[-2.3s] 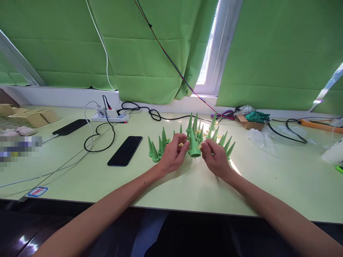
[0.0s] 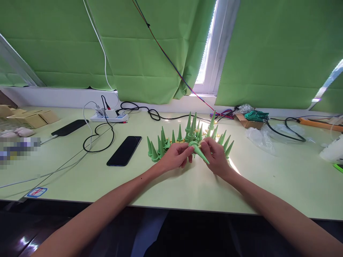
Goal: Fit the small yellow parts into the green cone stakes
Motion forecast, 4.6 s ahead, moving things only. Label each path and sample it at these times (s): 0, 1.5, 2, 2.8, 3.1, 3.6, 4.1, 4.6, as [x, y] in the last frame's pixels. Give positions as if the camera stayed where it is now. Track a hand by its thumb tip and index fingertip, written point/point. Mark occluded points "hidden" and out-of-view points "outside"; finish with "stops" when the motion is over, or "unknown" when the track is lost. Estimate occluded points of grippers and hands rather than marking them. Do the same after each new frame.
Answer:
green cone stake: [197, 150] [196, 150] [192, 147] [191, 144] [192, 147] [193, 149] [191, 146] [195, 150]
left hand: [195, 147]/[191, 160] [192, 152]/[194, 150] [188, 150]/[186, 146] [194, 148]/[185, 155] [195, 154]/[187, 156] [194, 156]/[195, 154] [194, 150]/[191, 143] [193, 145]/[190, 154]
right hand: [202, 142]/[204, 151] [199, 143]/[205, 155] [198, 142]/[203, 153] [197, 143]/[203, 152] [196, 143]/[203, 154] [195, 144]/[204, 155] [200, 140]/[203, 152] [200, 141]/[203, 151]

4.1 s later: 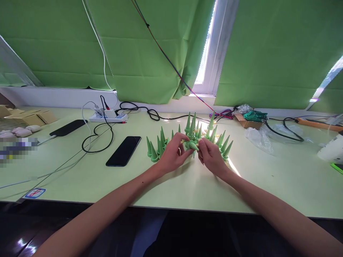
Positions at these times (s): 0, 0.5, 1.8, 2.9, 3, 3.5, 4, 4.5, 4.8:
left hand: [193, 150]/[190, 143] [192, 145]/[190, 154] [193, 153]/[190, 149] [188, 151]/[194, 147] [186, 150]/[194, 146] [187, 143]/[184, 141] [193, 144]/[185, 154] [194, 147]/[192, 151] [195, 151]/[188, 154]

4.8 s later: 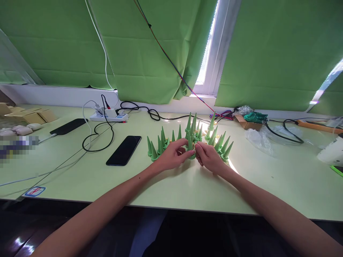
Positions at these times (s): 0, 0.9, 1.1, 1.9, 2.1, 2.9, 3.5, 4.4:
left hand: [195, 152]/[188, 154] [194, 150]/[192, 144] [193, 146]/[188, 147] [195, 149]/[189, 158] [195, 151]/[191, 155] [194, 154]/[192, 152] [186, 151]/[190, 146] [193, 147]/[185, 154]
right hand: [195, 144]/[200, 156] [198, 141]/[201, 153] [201, 139]/[203, 151] [199, 142]/[201, 151] [199, 142]/[200, 151] stops

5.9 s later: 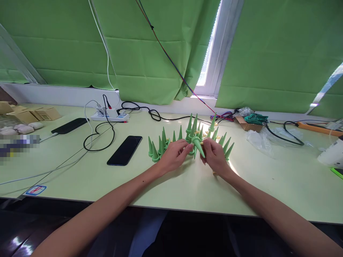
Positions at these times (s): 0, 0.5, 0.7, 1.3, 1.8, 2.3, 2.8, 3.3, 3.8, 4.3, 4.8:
green cone stake: [198, 145] [195, 151] [195, 151] [194, 149] [194, 149] [194, 148] [196, 152] [195, 153] [193, 147] stops
left hand: [192, 145]/[189, 154] [195, 149]/[189, 159] [196, 151]/[192, 155] [197, 153]/[192, 151] [196, 153]/[194, 149] [196, 157]/[191, 154] [190, 155]/[198, 150] [187, 153]/[197, 148] [194, 144]/[190, 154] [195, 148]/[187, 155] [195, 151]/[188, 155]
right hand: [203, 140]/[205, 152] [199, 143]/[202, 153] [200, 143]/[201, 152] [200, 143]/[200, 152] [200, 144]/[201, 153] [200, 143]/[203, 156] [198, 143]/[204, 162] [198, 143]/[203, 161] [200, 142]/[202, 156] [197, 144]/[201, 155] [195, 146]/[201, 157]

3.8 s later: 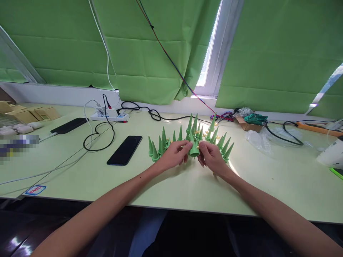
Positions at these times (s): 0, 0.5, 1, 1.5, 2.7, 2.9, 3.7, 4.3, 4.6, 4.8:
left hand: [194, 144]/[190, 154] [195, 148]/[187, 155] [195, 151]/[188, 155] [193, 153]/[196, 151] [195, 148]/[188, 152] [195, 147]/[187, 152] [194, 145]/[187, 152] [196, 147]/[188, 152] [196, 148]/[188, 152] [194, 145]/[188, 151]
right hand: [200, 142]/[202, 155] [197, 144]/[201, 155] [195, 146]/[201, 157] [196, 143]/[204, 164] [194, 145]/[200, 161] [194, 146]/[200, 160] [194, 151]/[201, 159] [195, 147]/[201, 159] stops

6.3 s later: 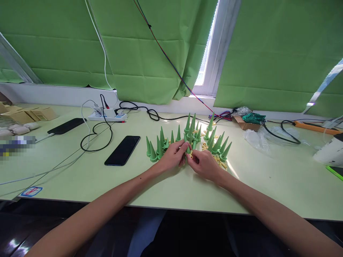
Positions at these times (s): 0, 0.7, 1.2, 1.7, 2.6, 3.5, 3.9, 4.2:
left hand: [190, 143]/[190, 152] [192, 145]/[190, 156] [192, 146]/[189, 156] [192, 146]/[190, 156] [192, 145]/[190, 156] [189, 143]/[189, 152] [188, 143]/[183, 149] [189, 145]/[184, 149]
right hand: [188, 156]/[198, 163] [188, 159]/[192, 164] [188, 159]/[193, 166] [188, 159]/[193, 166] [186, 159]/[194, 167] [187, 158]/[196, 166] [191, 158]/[198, 164] [195, 160]/[200, 162]

